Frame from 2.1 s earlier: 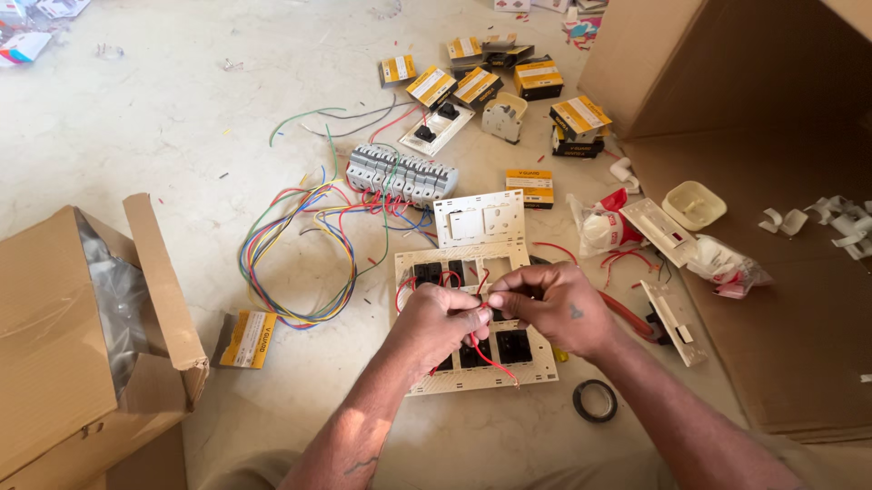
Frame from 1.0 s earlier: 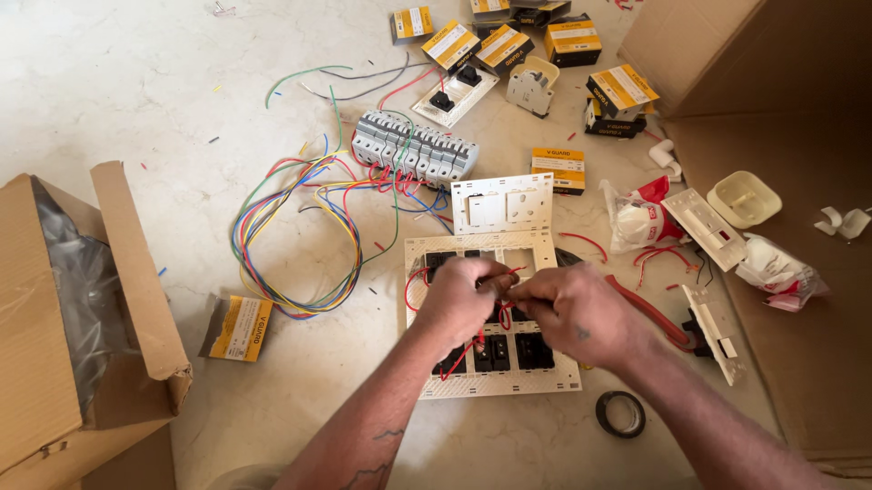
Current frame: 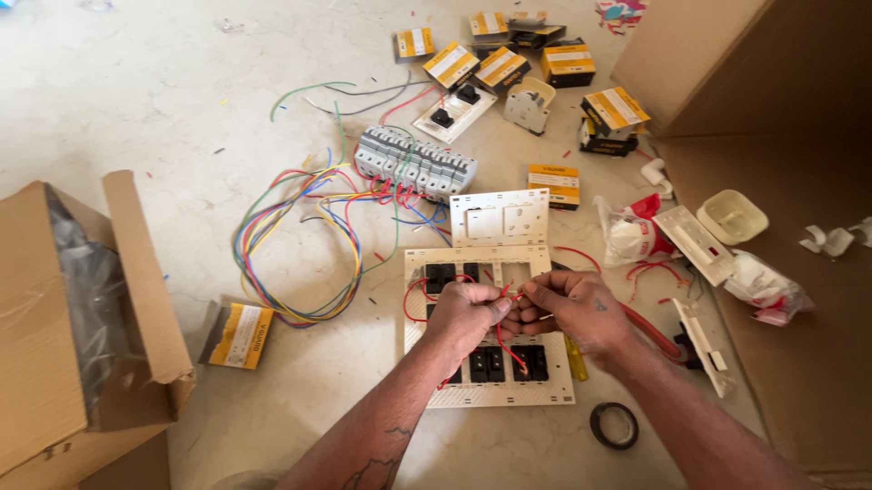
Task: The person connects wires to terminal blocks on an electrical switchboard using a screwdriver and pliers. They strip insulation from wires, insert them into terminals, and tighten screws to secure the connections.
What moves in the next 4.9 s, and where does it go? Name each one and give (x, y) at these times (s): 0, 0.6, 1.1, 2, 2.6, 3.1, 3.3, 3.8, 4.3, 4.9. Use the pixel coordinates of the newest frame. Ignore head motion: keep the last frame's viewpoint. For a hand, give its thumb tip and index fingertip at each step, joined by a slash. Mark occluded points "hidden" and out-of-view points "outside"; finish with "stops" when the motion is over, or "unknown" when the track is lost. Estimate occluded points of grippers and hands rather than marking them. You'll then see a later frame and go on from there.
left hand: (510, 301)/(518, 304) (494, 296)/(501, 297) (513, 299)/(518, 301) (500, 292)/(510, 293) (497, 289)/(506, 294) (503, 294)/(512, 292) stops
right hand: (529, 284)/(521, 295) (529, 291)/(526, 280) (534, 301)/(536, 301) (522, 302)/(523, 301) (531, 305)/(520, 282) (523, 295)/(525, 311) (520, 302)/(521, 310) (527, 303)/(523, 291) (527, 297)/(525, 304) (522, 298)/(524, 294)

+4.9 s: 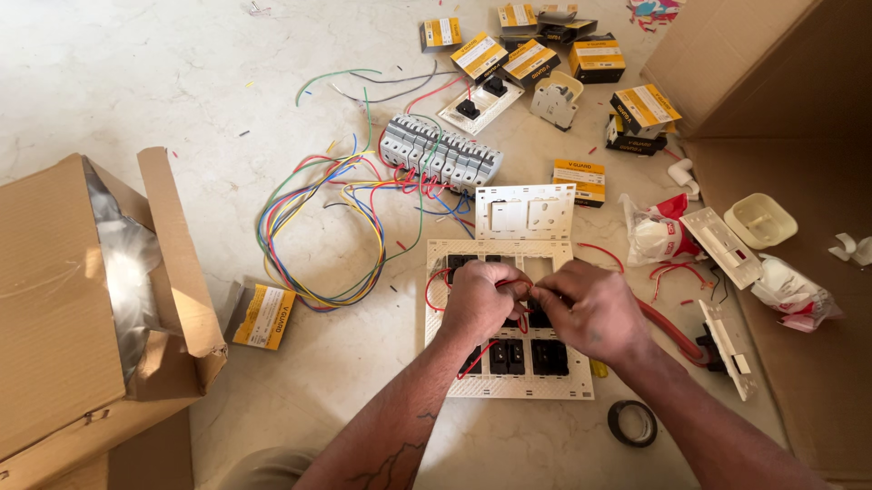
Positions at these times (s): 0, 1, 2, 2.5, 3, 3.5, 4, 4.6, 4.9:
red-handled pliers: (647, 312) (628, 286) (597, 300) (590, 310) (585, 351) (596, 301) (584, 366) (626, 301) (607, 312)
right hand: (539, 294)/(541, 290) (620, 283)/(625, 309) (648, 320)/(625, 273) (625, 304)/(628, 294) (599, 340)/(623, 378) (632, 331)/(621, 279) (580, 356)/(590, 371) (615, 310)/(640, 321) (591, 319)/(613, 311)

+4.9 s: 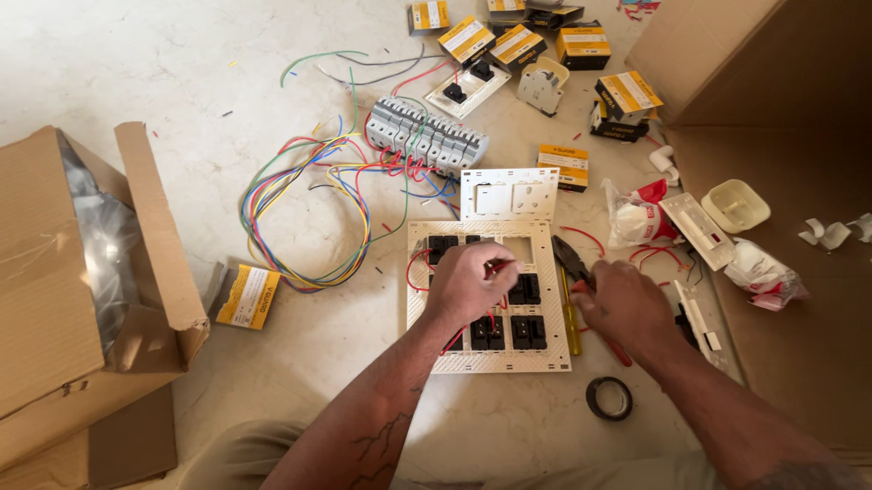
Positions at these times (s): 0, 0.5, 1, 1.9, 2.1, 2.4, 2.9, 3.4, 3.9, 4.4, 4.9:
red-handled pliers: (585, 287) (588, 288) (573, 269) stops
yellow screwdriver: (567, 308) (567, 308) (571, 321) (587, 265) (575, 273) (559, 285) (544, 298) (575, 310) (578, 313) (578, 316) (572, 318)
red jumper wires: (495, 269) (500, 262) (502, 266) (515, 270) (536, 290) (538, 297) (526, 275) (512, 264) (510, 259) (511, 262) (515, 264)
left hand: (518, 267)/(511, 265) (525, 265)/(508, 242) (496, 264)/(498, 260) (514, 266)/(521, 260) (531, 290)/(539, 287) (531, 297)/(542, 295) (529, 283)/(534, 264) (508, 269)/(507, 261) (506, 263)/(498, 260) (512, 264)/(504, 261) (513, 267)/(509, 262)
right hand: (573, 303)/(595, 296) (568, 330)/(576, 308) (565, 325)/(575, 303) (587, 249)/(608, 228) (575, 270)/(594, 230) (561, 282)/(574, 243) (559, 306)/(561, 287) (561, 310)/(576, 289) (571, 319)/(574, 306) (569, 323)/(579, 302) (565, 332)/(572, 309)

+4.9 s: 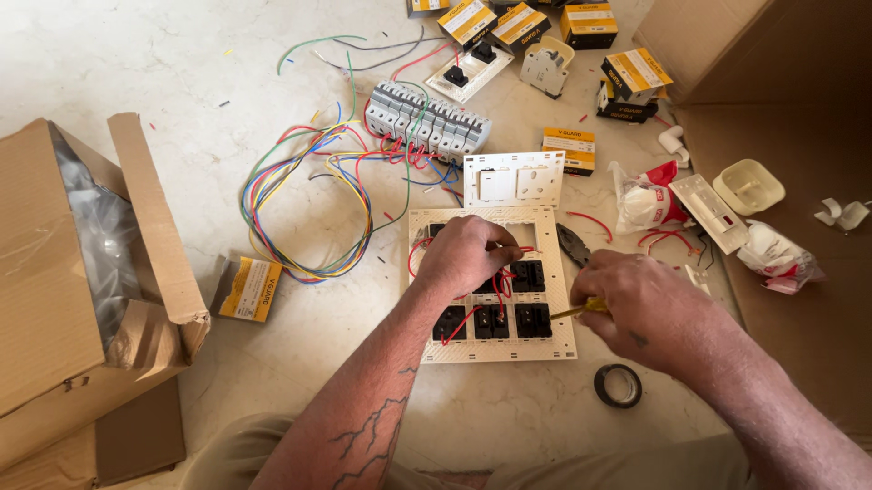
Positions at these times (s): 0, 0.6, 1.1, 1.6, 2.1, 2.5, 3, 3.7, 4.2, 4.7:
yellow screwdriver: (583, 308) (574, 314) (568, 315) (583, 313) (591, 253) (555, 264) (555, 276) (557, 268) (552, 271) (546, 273)
red jumper wires: (520, 252) (522, 252) (523, 254) (527, 260) (548, 285) (546, 284) (538, 284) (539, 288) (527, 289) (524, 291)
white switchboard with black switches: (490, 284) (490, 284) (490, 284) (490, 284) (490, 284) (490, 284) (490, 284) (481, 279) (471, 277) (469, 276)
left hand: (519, 254)/(515, 249) (519, 255)/(514, 252) (523, 258)/(515, 254) (525, 262)/(519, 258) (523, 288)/(543, 279) (542, 289)/(548, 278) (541, 327)/(541, 321) (524, 320)/(508, 317) (520, 318)/(496, 310) (519, 318)/(494, 310)
right hand: (572, 319)/(579, 296) (574, 317)/(601, 304) (567, 315)/(595, 304) (560, 321)/(576, 295) (585, 286)/(598, 274) (554, 291)/(563, 277) (552, 299)/(552, 288) (552, 299)/(557, 295) (537, 297)/(542, 301) (532, 299)/(542, 301)

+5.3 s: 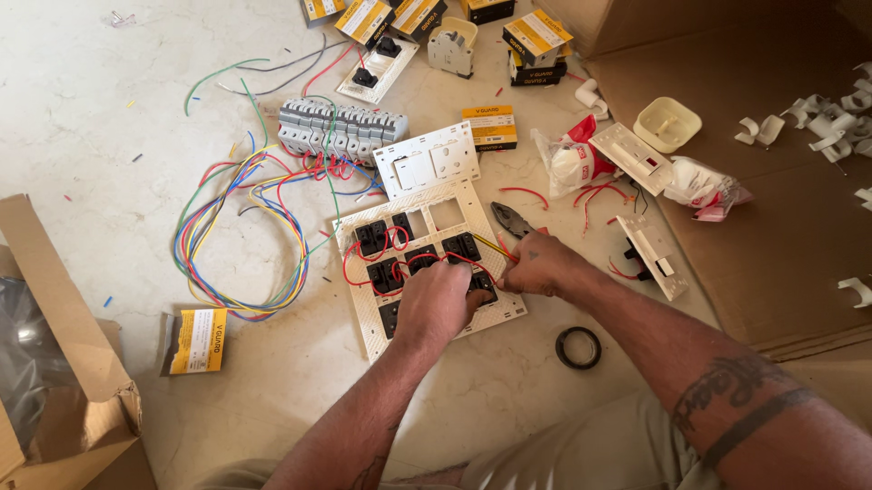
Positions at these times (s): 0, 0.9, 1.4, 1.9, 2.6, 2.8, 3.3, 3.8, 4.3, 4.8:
yellow screwdriver: (501, 250) (515, 233) (516, 233) (524, 248) (523, 251) (522, 251) (518, 244) (569, 247) (532, 259) (497, 275)
red jumper wires: (490, 275) (500, 274) (499, 274) (495, 273) (493, 255) (491, 254) (493, 273) (497, 273) (495, 271) (483, 256)
left hand: (487, 300)/(458, 293) (490, 292)/(474, 281) (488, 292)/(480, 281) (488, 289)/(484, 273) (485, 292)/(495, 248) (487, 298)/(500, 255) (488, 293)/(493, 270) (489, 294)/(496, 268) (489, 296)/(498, 267) (488, 294)/(487, 278)
right hand: (501, 287)/(513, 287) (508, 269)/(504, 259) (507, 265)/(512, 260) (497, 268)/(507, 271) (490, 273)/(499, 269) (488, 276)/(504, 272) (511, 269)/(515, 254) (563, 255)/(568, 236) (526, 271)/(531, 253) (516, 272)/(500, 268)

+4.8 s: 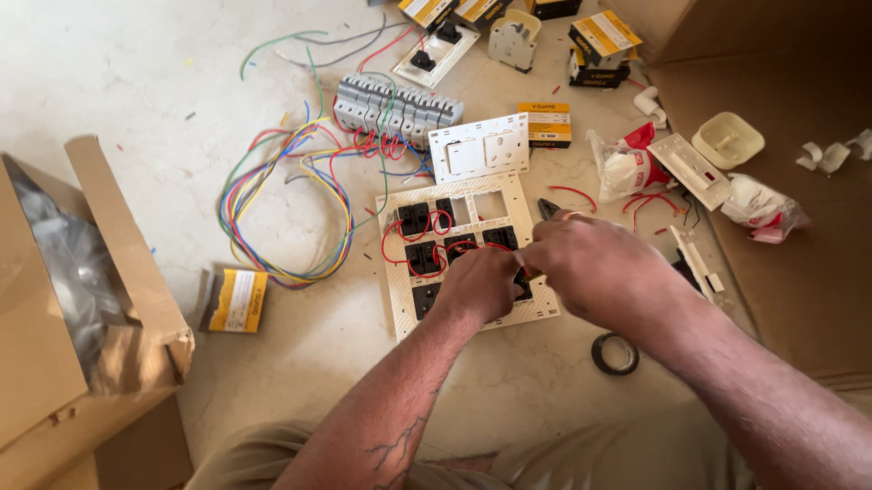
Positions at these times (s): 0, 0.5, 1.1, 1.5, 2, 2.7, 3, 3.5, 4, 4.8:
yellow screwdriver: (534, 274) hidden hidden hidden hidden (533, 276) (537, 274) (542, 271) (552, 270) (567, 269)
red jumper wires: (514, 255) (496, 245) (498, 243) hidden hidden (507, 244) (511, 243) (517, 242) hidden hidden
left hand: (515, 292)/(515, 277) (509, 287)/(501, 284) (512, 281)/(513, 275) (521, 288)/(518, 263) (514, 286)/(514, 279) (509, 289)/(520, 283) (518, 287)/(531, 277) (519, 280)/(534, 275) (526, 283)/(532, 277) (536, 287)/(552, 275)
right hand: (554, 272)/(538, 267) (548, 283)/(539, 283) (548, 274)/(534, 269) (540, 268)/(528, 267) (556, 273)/(548, 276) (551, 274)/(542, 263) (544, 271)/(567, 254) (549, 265)/(551, 256) (573, 281)/(573, 265) (600, 277)/(606, 270)

